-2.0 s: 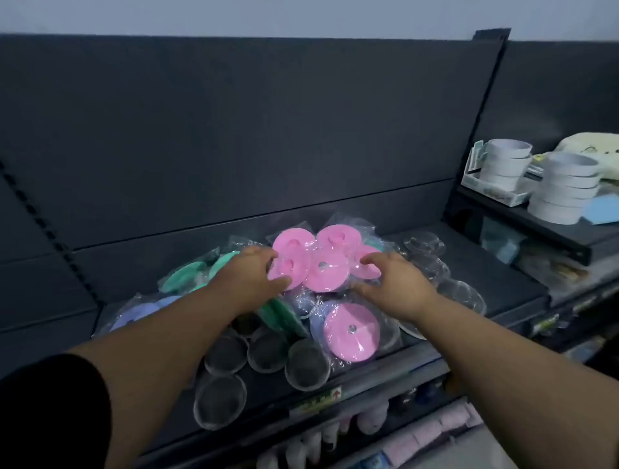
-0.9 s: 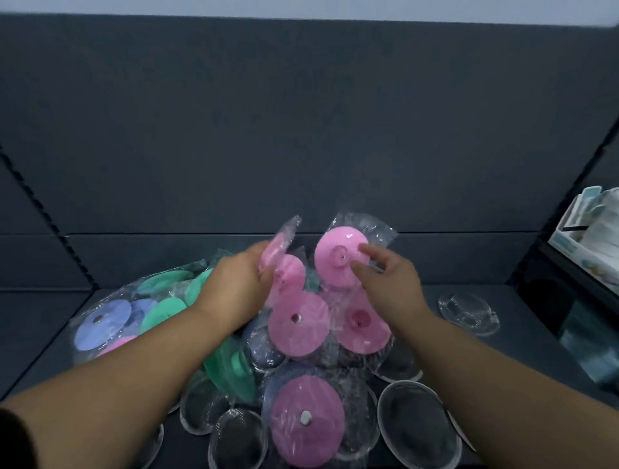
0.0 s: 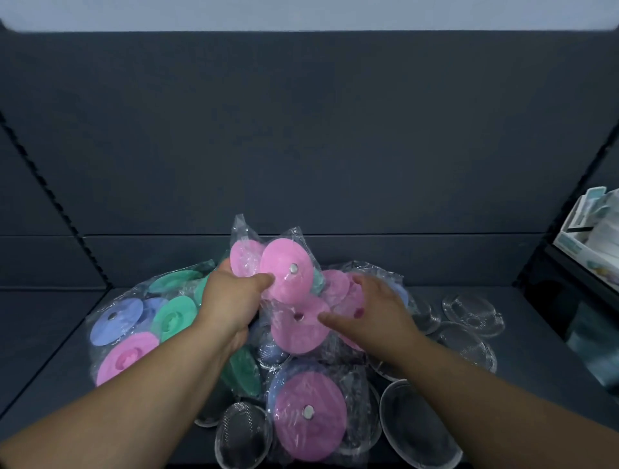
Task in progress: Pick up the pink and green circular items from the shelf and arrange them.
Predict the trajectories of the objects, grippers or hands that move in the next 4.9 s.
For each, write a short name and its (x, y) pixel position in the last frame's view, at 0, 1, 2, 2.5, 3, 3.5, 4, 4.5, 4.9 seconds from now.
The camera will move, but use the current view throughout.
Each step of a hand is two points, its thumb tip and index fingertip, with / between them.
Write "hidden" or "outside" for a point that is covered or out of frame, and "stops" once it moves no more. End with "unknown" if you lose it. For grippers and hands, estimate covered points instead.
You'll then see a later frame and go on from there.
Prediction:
pink lid in plastic wrap: (334, 286) (335, 268) (399, 261) (376, 270) (358, 230) (19, 325) outside outside outside
pink lid in plastic wrap: (299, 326) (311, 315) (370, 282) (354, 301) (339, 272) outside hidden outside outside
pink lid in plastic wrap: (286, 271) (260, 271) (296, 283) (280, 294) (242, 286) outside hidden hidden hidden
pink lid in plastic wrap: (247, 258) (215, 262) (249, 272) (232, 283) (182, 287) outside hidden hidden hidden
green lid in plastic wrap: (317, 281) (318, 273) (348, 262) (326, 312) (300, 246) outside hidden hidden outside
left hand: (273, 277)/(263, 261) (247, 272)/(235, 258) (277, 283)/(267, 271) (263, 293)/(253, 281) (217, 286)/(205, 278) outside unknown
right hand: (319, 316)/(349, 275) (347, 292)/(343, 293) (411, 280)/(405, 284) (365, 289)/(375, 285) (359, 258)/(361, 256) (36, 365)/(58, 357) outside outside outside

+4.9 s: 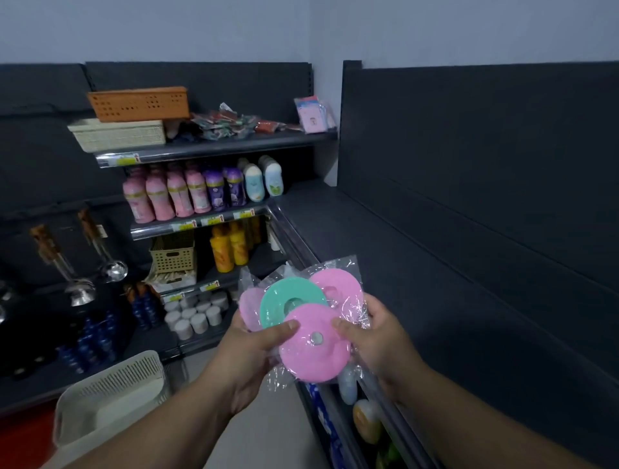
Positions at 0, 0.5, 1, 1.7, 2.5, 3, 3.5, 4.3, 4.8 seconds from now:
pink lid in plastic wrap: (337, 290) (281, 228) (302, 204) (330, 192) (304, 200) (334, 198) stops
pink lid in plastic wrap: (314, 342) (260, 261) (274, 225) (299, 192) (301, 187) (300, 188) (304, 185) (322, 209) (321, 205)
pink lid in plastic wrap: (251, 307) (222, 232) (249, 200) (278, 174) (286, 169) (286, 170) (290, 167) (284, 171) (280, 171)
green lid in plastic wrap: (289, 303) (247, 231) (268, 201) (294, 174) (299, 169) (299, 170) (302, 166) (294, 176) (290, 176)
left hand: (298, 326)/(285, 297) (248, 245)/(244, 228) (265, 208)/(271, 204) (292, 178)/(297, 180) (296, 172)/(301, 170) (295, 174)/(300, 171) (297, 170)/(305, 169) (289, 171)/(291, 172) (286, 173)/(287, 169)
right hand: (333, 321)/(336, 299) (273, 243)/(284, 234) (308, 210)/(302, 211) (333, 192)/(330, 188) (303, 194)/(311, 197) (325, 200)/(335, 195) (300, 182)/(302, 180) (325, 196)/(326, 194) (304, 201)/(322, 192)

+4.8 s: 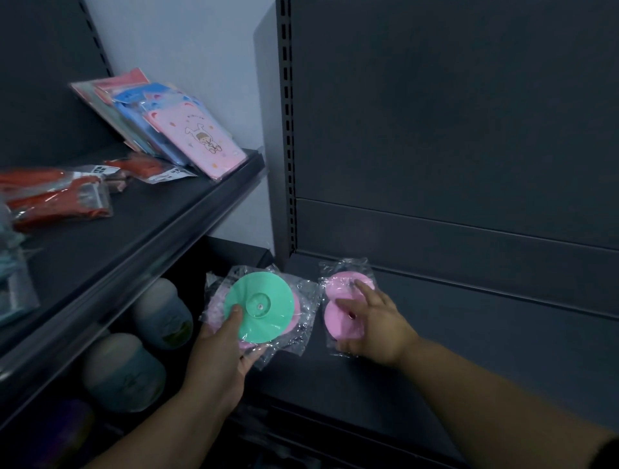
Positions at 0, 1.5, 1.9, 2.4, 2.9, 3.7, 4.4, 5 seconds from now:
pink lid in plastic wrap: (345, 318) (353, 301) stops
pink lid in plastic wrap: (293, 311) (366, 322) (350, 332) (337, 334) (350, 329) stops
pink lid in plastic wrap: (218, 308) (240, 296) (238, 302) (240, 303) (270, 295) (352, 350) (352, 357) (353, 352)
green lid in plastic wrap: (259, 307) (278, 303) (278, 310) (280, 312) (310, 308) (459, 297) (407, 315) (403, 319)
left hand: (239, 305)/(236, 294) (261, 297)/(259, 286) (260, 303)/(257, 290) (262, 306)/(261, 293) (292, 300)/(294, 287) (352, 329)/(351, 336) (380, 385)/(335, 300) (376, 380)/(332, 298)
right hand: (333, 344)/(336, 294) (380, 310)/(375, 300) (333, 336)/(372, 285) (320, 358)/(358, 305) (354, 305)/(345, 309) (486, 303)/(484, 293) (430, 345)/(414, 319) (430, 355)/(409, 328)

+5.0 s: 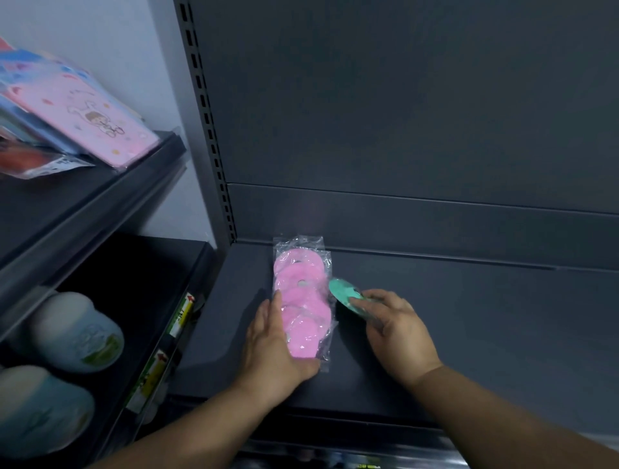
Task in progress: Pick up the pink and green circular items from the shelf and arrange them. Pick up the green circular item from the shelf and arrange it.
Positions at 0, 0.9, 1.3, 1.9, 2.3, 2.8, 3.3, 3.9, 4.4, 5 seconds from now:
pink lid in plastic wrap: (302, 336) (281, 341) stops
green lid in plastic wrap: (347, 295) (396, 289) (490, 304) (495, 286) (492, 282) stops
left hand: (324, 359)/(274, 284) (389, 295)/(386, 273) (486, 301)/(476, 276) (521, 323)/(506, 292) (524, 332)/(517, 303) outside outside outside outside outside
right hand: (374, 325)/(353, 303) (440, 321)/(422, 295) (529, 311)/(518, 297) (527, 303)/(521, 272) (553, 315)/(546, 291) outside outside unknown

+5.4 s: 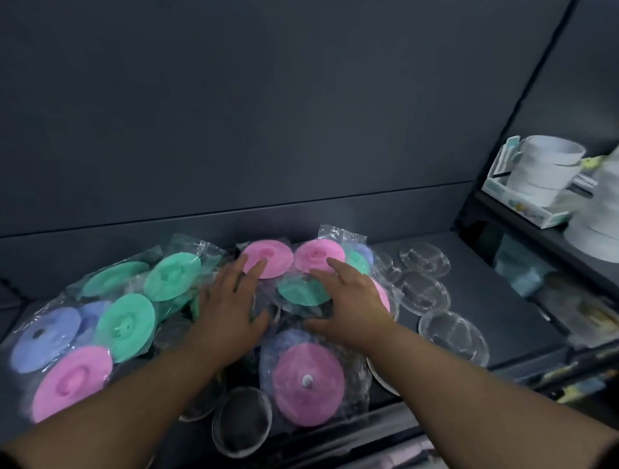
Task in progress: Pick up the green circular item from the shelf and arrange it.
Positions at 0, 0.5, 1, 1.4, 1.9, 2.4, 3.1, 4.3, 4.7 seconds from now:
pink lid in plastic wrap: (268, 258) (268, 258) (274, 220) (304, 263) (92, 370) hidden hidden hidden hidden
green lid in plastic wrap: (304, 289) (296, 268) (312, 236) (307, 222) (88, 456) hidden hidden hidden hidden
green lid in plastic wrap: hidden hidden (223, 260) (182, 285) outside hidden hidden hidden hidden
green lid in plastic wrap: hidden hidden hidden (231, 320) outside outside hidden hidden hidden
left hand: (274, 307)/(262, 256) (253, 305)/(215, 252) (224, 275)/(210, 228) (164, 291)/(151, 285) outside/(47, 416) unknown
right hand: (302, 320)/(310, 265) (304, 278)/(285, 265) (331, 231)/(321, 227) (328, 213)/(317, 198) (153, 421)/(85, 450) unknown

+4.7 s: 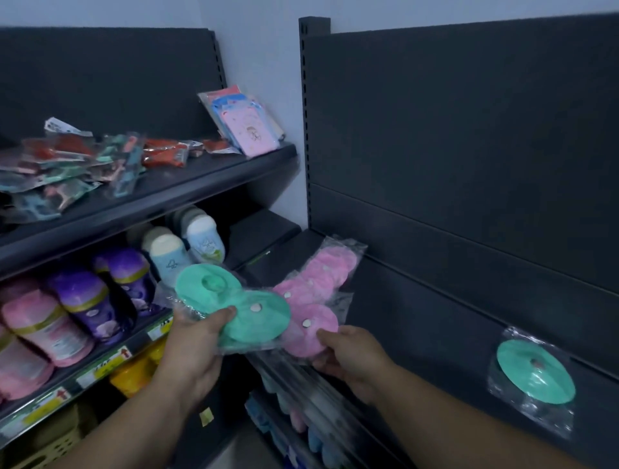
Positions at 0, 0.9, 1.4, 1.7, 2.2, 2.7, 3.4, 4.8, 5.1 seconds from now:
pink lid in plastic wrap: (309, 330) (283, 295) (284, 297) stops
green lid in plastic wrap: (256, 316) (227, 280) (257, 285) (301, 308) (541, 410) (554, 417) hidden (550, 398) (550, 398)
green lid in plastic wrap: (208, 288) (212, 248) (253, 242) (301, 260) (436, 321) (493, 352) (542, 394) (517, 442) (521, 455)
green lid in plastic wrap: hidden hidden (244, 297) (288, 310) (431, 374) (486, 413) (495, 438) (477, 375) (529, 427)
left hand: (234, 307)/(222, 287) (221, 269)/(220, 249) (258, 273)/(266, 251) (301, 272)/(313, 266) (428, 330)/(433, 312) (479, 359)/(476, 336) (510, 402)/(520, 392) (469, 366)/(479, 352) (511, 429)/(535, 432)
right hand: (315, 335)/(313, 338) (287, 308)/(289, 313) (301, 268)/(290, 293) (314, 311)/(322, 318) (555, 422)/(550, 416) (541, 416)/(574, 428) (570, 400)/(547, 403) outside/(519, 424) (603, 412)/(542, 426)

